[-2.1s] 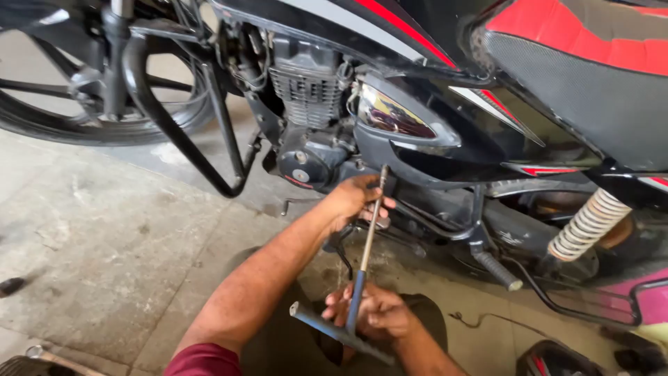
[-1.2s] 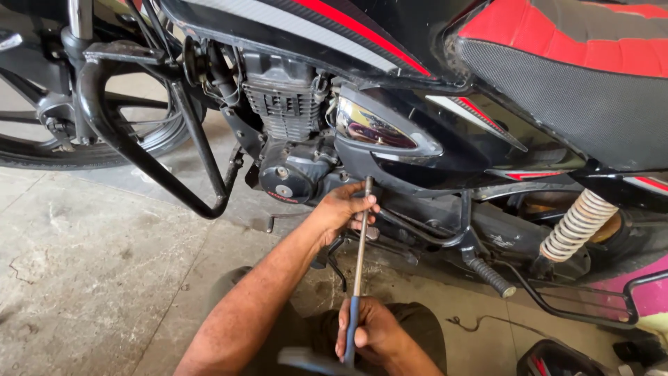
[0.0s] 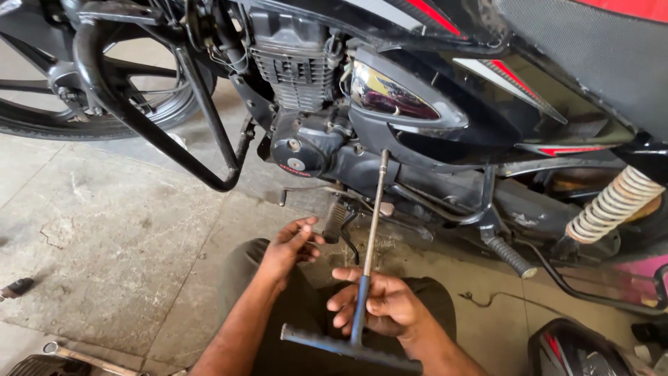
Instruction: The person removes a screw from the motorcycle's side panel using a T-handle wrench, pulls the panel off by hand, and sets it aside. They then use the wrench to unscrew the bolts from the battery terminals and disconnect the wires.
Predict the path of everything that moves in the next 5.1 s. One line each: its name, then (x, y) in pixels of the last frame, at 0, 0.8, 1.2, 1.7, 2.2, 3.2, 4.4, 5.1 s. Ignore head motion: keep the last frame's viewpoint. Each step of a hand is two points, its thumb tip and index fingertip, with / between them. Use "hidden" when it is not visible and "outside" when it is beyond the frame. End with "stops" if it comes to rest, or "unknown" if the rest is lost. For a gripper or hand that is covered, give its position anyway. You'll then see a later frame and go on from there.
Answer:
T-handle wrench with blue grip: (368, 263) (366, 272) (365, 270) (367, 275) (364, 274) (369, 276) (372, 272) (356, 268)
left hand: (308, 227)/(315, 220) (282, 237)/(287, 232) stops
right hand: (371, 301)/(341, 277) (359, 294)/(339, 274) (372, 299)/(340, 277) (372, 305)/(347, 286) (366, 306)/(355, 292) (374, 294)/(358, 288) (382, 290)/(358, 281) (354, 296)/(346, 280)

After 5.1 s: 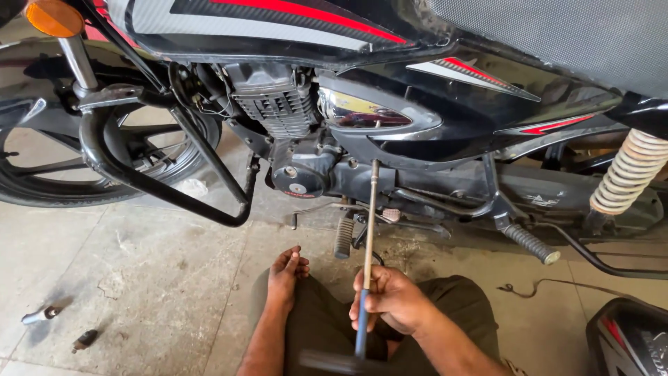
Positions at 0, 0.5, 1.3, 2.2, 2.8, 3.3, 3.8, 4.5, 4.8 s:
T-handle wrench with blue grip: (367, 274) (375, 280) (371, 290) (379, 287) (358, 297) (342, 308) stops
left hand: (296, 252)/(300, 247) (296, 254)/(300, 249) (287, 209)/(310, 197) (193, 292)/(200, 284) (251, 296)/(243, 302) (270, 225)/(265, 215) (290, 101)/(311, 95) (316, 86)/(320, 86) (314, 68)/(329, 85)
right hand: (366, 303)/(357, 287) (383, 302)/(370, 290) (385, 333)/(367, 317) (391, 298)/(386, 289) (379, 319)/(374, 299) (386, 259)/(382, 245) (332, 103)/(327, 62) (332, 84)/(356, 59) (342, 84)/(353, 69)

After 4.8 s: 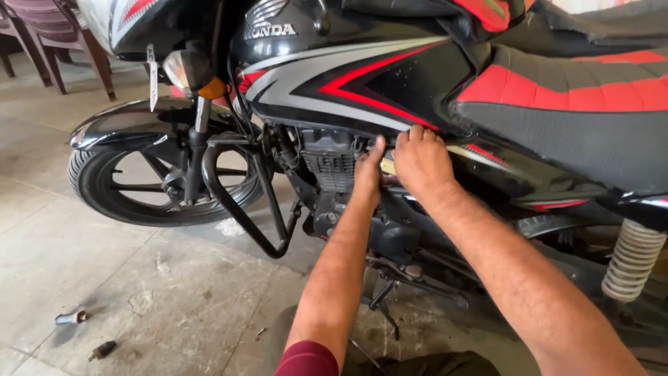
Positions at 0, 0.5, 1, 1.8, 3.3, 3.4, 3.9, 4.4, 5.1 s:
T-handle wrench with blue grip: (368, 358) (368, 358) (368, 358) (368, 358) (368, 358) (368, 358) (368, 358) (349, 335) (359, 344)
black side panel with chrome trim: (480, 186) (481, 185) (455, 206) (451, 202) (134, 317) (123, 315) (155, 298) (183, 313) (183, 313)
left hand: (378, 136)/(386, 151) (375, 130)/(383, 139) (378, 157)/(381, 170) (391, 149)/(393, 155) (38, 367)/outside (52, 358)/(29, 372) (123, 345)/(139, 330) outside/(155, 355) (306, 291)/(303, 285)
right hand: (399, 150)/(410, 141) (390, 150)/(405, 142) (536, 188)/(551, 190) (631, 191)/(598, 180) (341, 348)/(336, 335) (358, 348)/(355, 336) (428, 364)/(425, 359) (376, 374)/(381, 362) outside/(384, 366)

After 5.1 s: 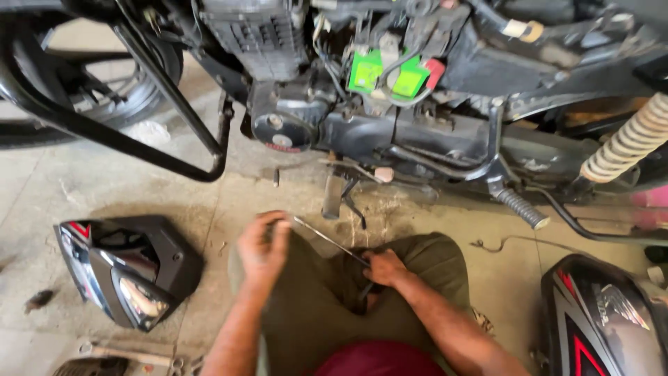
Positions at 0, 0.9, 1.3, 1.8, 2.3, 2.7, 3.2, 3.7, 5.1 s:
T-handle wrench with blue grip: (347, 252) (394, 219) (388, 209) (382, 197) (352, 196) (336, 197) (325, 193) (311, 204) (345, 188)
left hand: (282, 221)/(276, 214) (398, 116)/(371, 72) (408, 103)/(383, 61) (409, 317)/(390, 222) outside/(402, 318) (263, 277)/(272, 264) (339, 276)/(370, 232) (342, 302)/(294, 267) (391, 345)/(360, 337)
right hand: (367, 270)/(366, 256) (412, 307)/(387, 261) (416, 291)/(384, 267) (382, 287)/(368, 256) (341, 269)/(329, 247) (346, 306)/(333, 273) (345, 255)/(328, 247) (326, 243)/(316, 232) (390, 248)/(358, 244)

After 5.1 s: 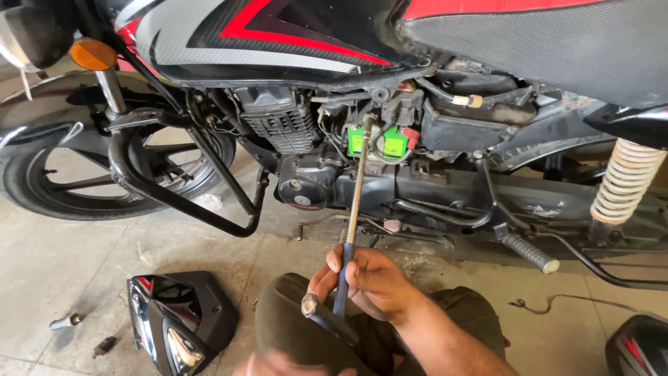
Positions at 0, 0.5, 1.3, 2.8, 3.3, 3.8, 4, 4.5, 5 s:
T-handle wrench with blue grip: (351, 236) (342, 242) (341, 238) (352, 240) (353, 242) (357, 241) (367, 242) (377, 249) (391, 256)
left hand: (358, 354)/(316, 331) (344, 309)/(377, 282) (294, 355)/(336, 340) (370, 363)/(384, 352) (350, 342)/(360, 349) (302, 354)/(307, 340) (296, 323)/(296, 313) (352, 172)/(370, 174) (374, 121)/(388, 130)
right hand: (354, 270)/(336, 271) (337, 279)/(326, 275) (330, 260)/(326, 260) (357, 269)/(339, 256) (353, 262)/(324, 236) (368, 266)/(338, 235) (381, 255)/(349, 241) (385, 271)/(365, 247) (380, 266)/(379, 257)

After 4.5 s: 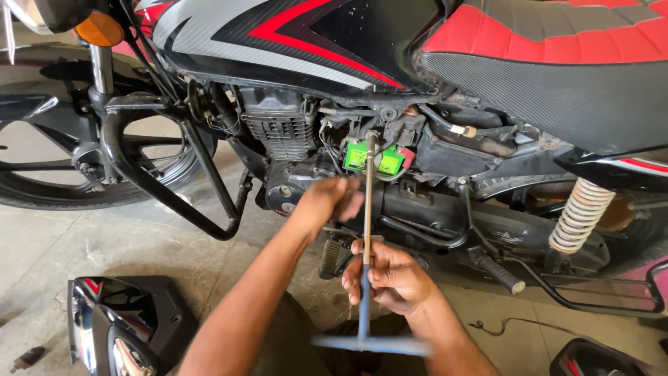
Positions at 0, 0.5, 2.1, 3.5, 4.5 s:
T-handle wrench with blue grip: (367, 253) (373, 263) outside (391, 370) (391, 370)
left hand: (342, 180)/(357, 184) (366, 135)/(378, 145) (308, 261)/(300, 270) (370, 165)/(377, 160) (374, 169)/(382, 160)
right hand: (375, 273)/(354, 251) (366, 270)/(363, 262) outside (384, 310)/(379, 305) (385, 163)/(387, 157)

